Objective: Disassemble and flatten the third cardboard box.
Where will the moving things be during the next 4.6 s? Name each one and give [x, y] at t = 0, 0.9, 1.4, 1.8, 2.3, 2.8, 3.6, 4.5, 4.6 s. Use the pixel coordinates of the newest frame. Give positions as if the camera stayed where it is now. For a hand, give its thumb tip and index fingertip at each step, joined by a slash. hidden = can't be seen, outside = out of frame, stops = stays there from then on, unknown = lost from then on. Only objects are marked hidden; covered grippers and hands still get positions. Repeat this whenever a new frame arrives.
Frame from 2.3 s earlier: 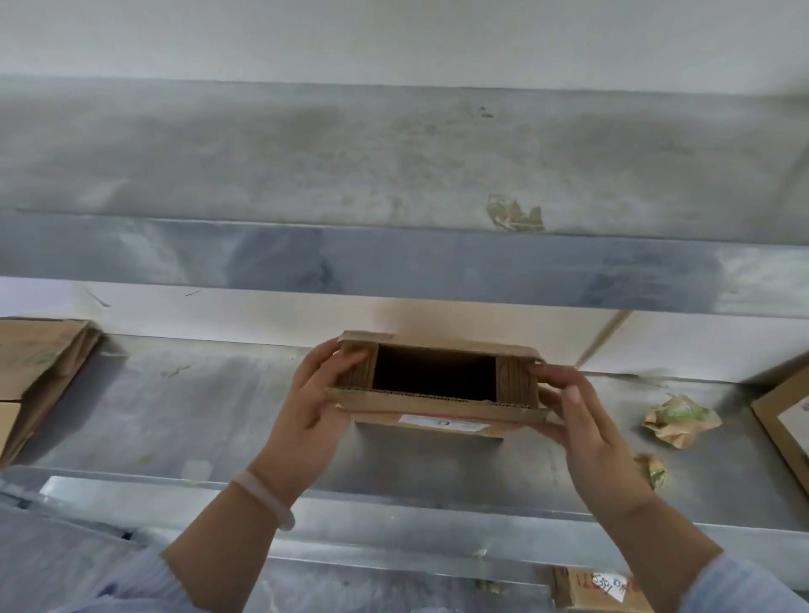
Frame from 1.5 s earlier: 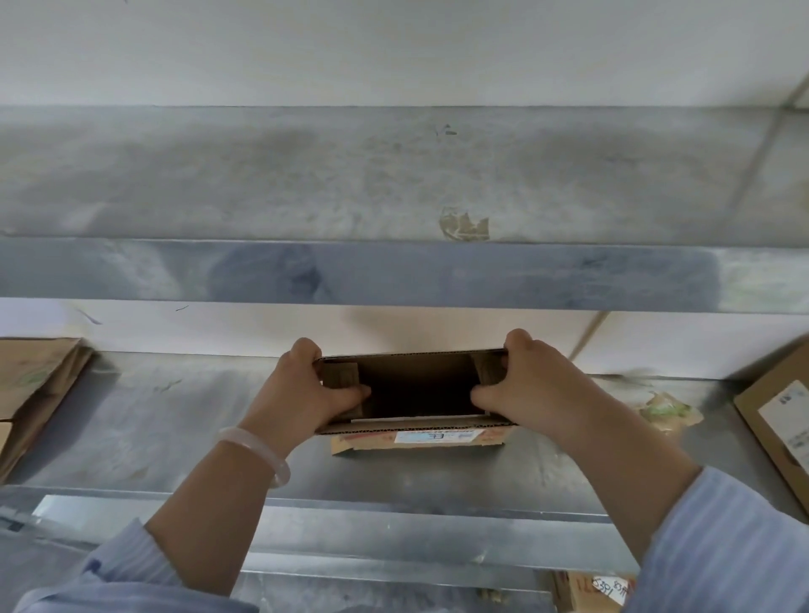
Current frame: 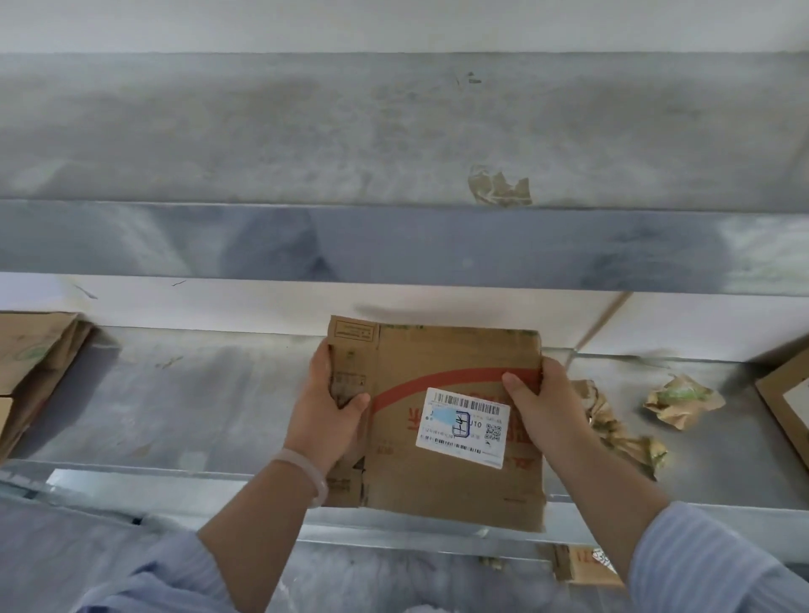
left hand: [365, 390]/[338, 336] [368, 422]/[356, 373] [385, 420]/[361, 379] [394, 430]/[376, 378] [404, 433]/[386, 379] [406, 406]/[388, 362] [396, 409]/[389, 385] [403, 414]/[378, 364] [405, 414]/[378, 363]
right hand: [504, 372]/[519, 362] [468, 439]/[480, 387] [463, 440]/[475, 386] [446, 455]/[462, 391] [441, 452]/[469, 384] [453, 417]/[483, 358] [463, 429]/[480, 378] [465, 413]/[486, 363] [463, 414]/[485, 363]

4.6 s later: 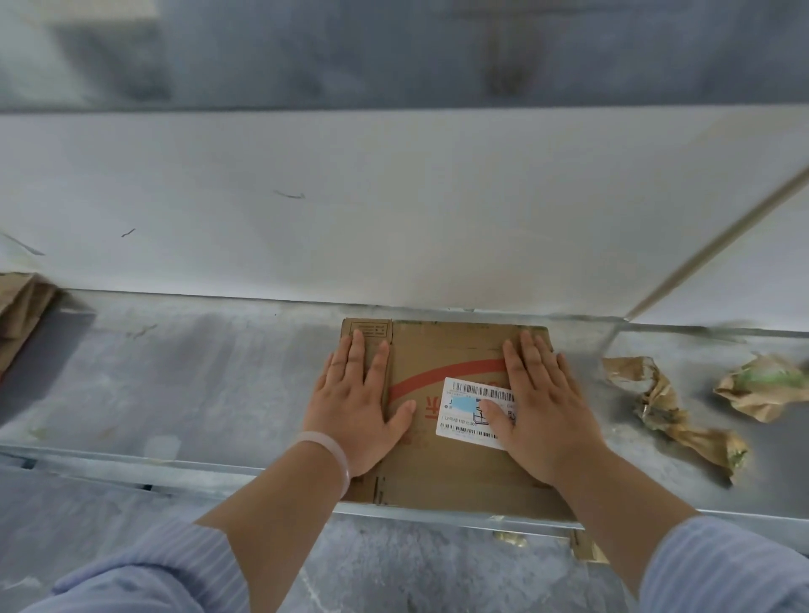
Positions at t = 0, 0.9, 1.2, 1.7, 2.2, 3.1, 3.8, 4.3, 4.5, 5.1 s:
cardboard box with red stripe and white label: [446, 417] [446, 410] [448, 408] [437, 416] [366, 418] [55, 372] [60, 365] [54, 352] [63, 333] [63, 333]
left hand: [412, 395]/[381, 333] [417, 446]/[385, 371] [420, 447]/[386, 368] [367, 474]/[338, 426] [247, 494]/[214, 422] outside outside outside outside outside/[199, 515]
right hand: [485, 396]/[512, 334] [493, 468]/[528, 382] [492, 465]/[519, 379] [502, 477]/[550, 410] [415, 488]/[453, 412] outside outside outside outside outside

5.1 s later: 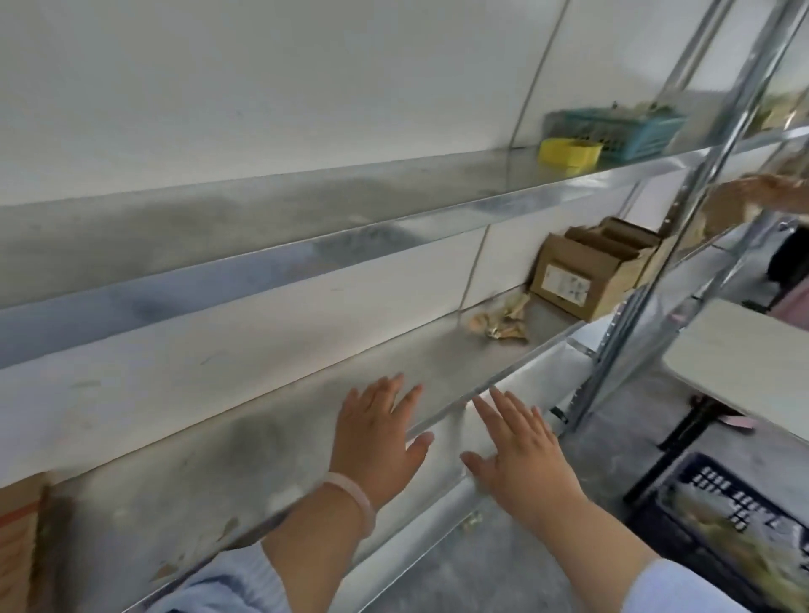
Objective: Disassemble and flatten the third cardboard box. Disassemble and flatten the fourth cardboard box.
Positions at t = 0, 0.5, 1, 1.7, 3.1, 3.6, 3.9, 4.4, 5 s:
cardboard box with black Chinese logo: [584, 274] [584, 274] [584, 274] [587, 272] [557, 279] [573, 278] [557, 289] [548, 290] [538, 300]
strip of clear packing tape: hidden hidden hidden hidden hidden [580, 238] [563, 254] [554, 253] [535, 276]
left hand: [428, 428]/[420, 379] [546, 355]/[538, 320] [576, 301]/[572, 276] [622, 257]/[589, 247] [605, 296]/[573, 292] [542, 294]/[547, 281] [545, 282]/[547, 282] [547, 265]/[534, 266] [539, 297]/[528, 300]
right hand: [463, 443]/[479, 385] [567, 372]/[582, 334] [599, 307]/[615, 278] [633, 268]/[635, 248] [616, 261]/[606, 251] [612, 270]/[603, 236] [594, 280]/[581, 251] [579, 261]/[568, 253] [574, 276]/[555, 269]

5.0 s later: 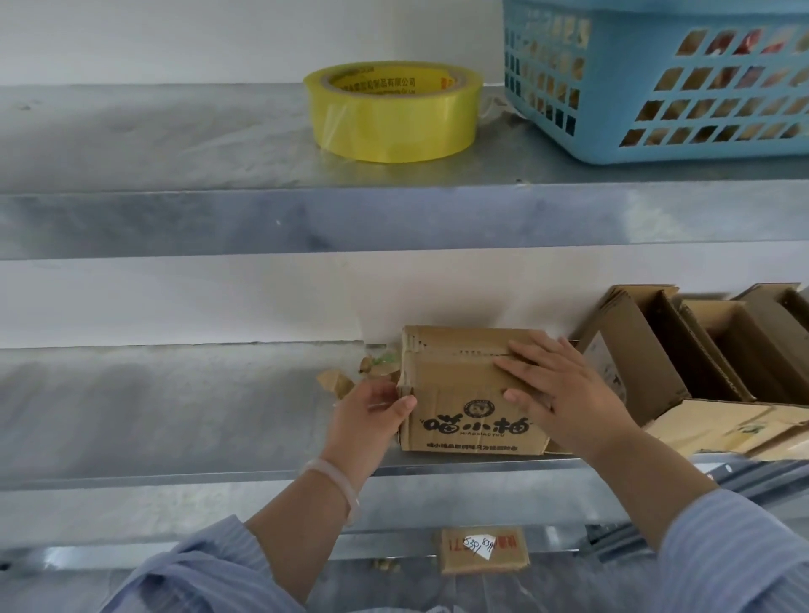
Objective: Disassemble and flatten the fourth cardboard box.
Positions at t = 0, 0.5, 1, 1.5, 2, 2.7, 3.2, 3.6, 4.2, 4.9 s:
strip of clear packing tape: [436, 355] [406, 392] [403, 394] [407, 386] [410, 381] [408, 367] [405, 382] [407, 382] [404, 384] [406, 375]
left hand: [413, 396]/[406, 390] [404, 406]/[398, 404] [400, 403]/[397, 416] [401, 391]/[396, 386] [405, 380]/[408, 384] [396, 372]/[403, 366] [393, 347]/[407, 366] [400, 352]/[403, 355] [399, 353]/[401, 371] [391, 341]/[393, 355]
right hand: [505, 391]/[496, 357] [457, 415]/[445, 365] [456, 414]/[445, 361] [452, 416]/[444, 367] [447, 393]/[450, 353] [451, 389]/[449, 346] [460, 388]/[453, 372] stops

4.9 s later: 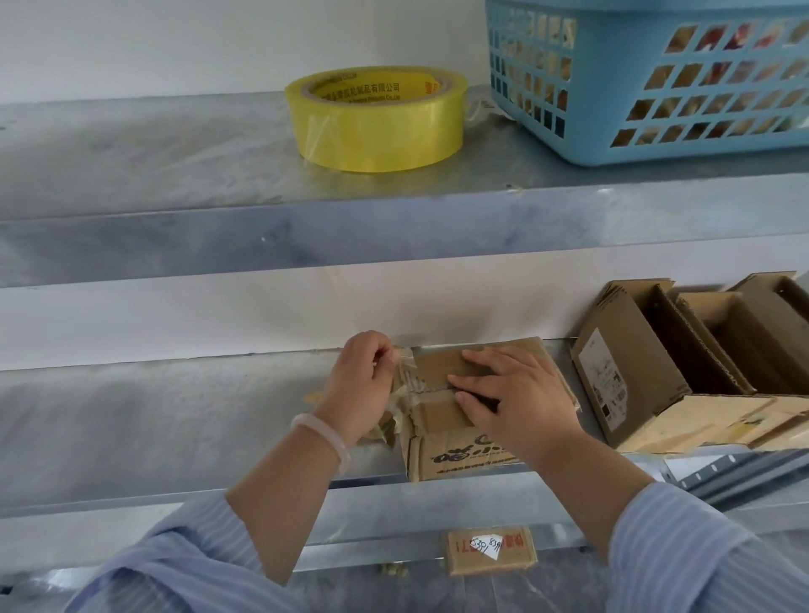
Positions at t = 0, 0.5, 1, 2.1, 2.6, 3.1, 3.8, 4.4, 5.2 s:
strip of clear packing tape: [404, 382] [406, 390] [404, 394] [409, 399] [398, 397] [404, 394] [410, 387] [407, 387] [416, 389]
left hand: [388, 348]/[390, 363] [403, 373]/[390, 368] [398, 392]/[400, 396] [399, 428]/[401, 432] [365, 395]/[369, 396] [394, 388]/[402, 410] [398, 385]/[400, 389] [400, 378]/[397, 381] [415, 362]/[415, 370]
right hand: [460, 391]/[448, 379] [459, 395]/[448, 381] [460, 394]/[449, 381] [463, 397]/[454, 381] [458, 396]/[451, 383] [444, 401]/[437, 379] [432, 426]/[433, 375] [428, 423]/[432, 375] [424, 423]/[431, 376]

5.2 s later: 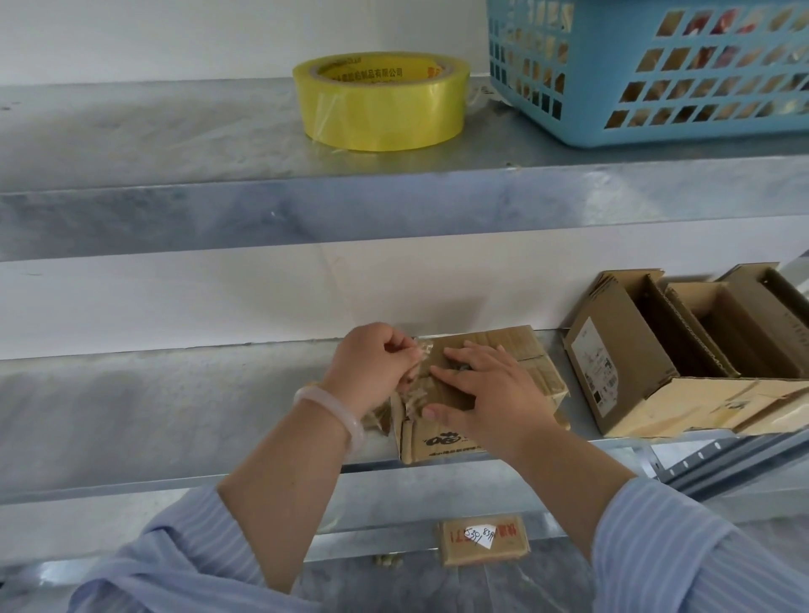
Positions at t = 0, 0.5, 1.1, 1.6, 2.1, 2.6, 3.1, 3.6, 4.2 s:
strip of clear packing tape: [415, 373] [422, 362] [425, 366] [430, 371] [449, 362] [472, 359] [469, 365] [478, 366] [470, 362]
left hand: [414, 347]/[414, 355] [416, 349]/[425, 346] [429, 357]/[412, 350] [415, 375]/[419, 360] [411, 376]/[422, 369] [410, 377]/[428, 367] [438, 381]/[447, 352] [464, 377]/[457, 348] [463, 379]/[457, 358]
right hand: [423, 406]/[429, 362] [419, 369]/[428, 353] [423, 359]/[434, 342] [440, 360]/[431, 359] [468, 348]/[460, 343] [481, 330]/[486, 326] [494, 366]/[472, 355] [485, 363]/[490, 358] [476, 358]/[466, 342]

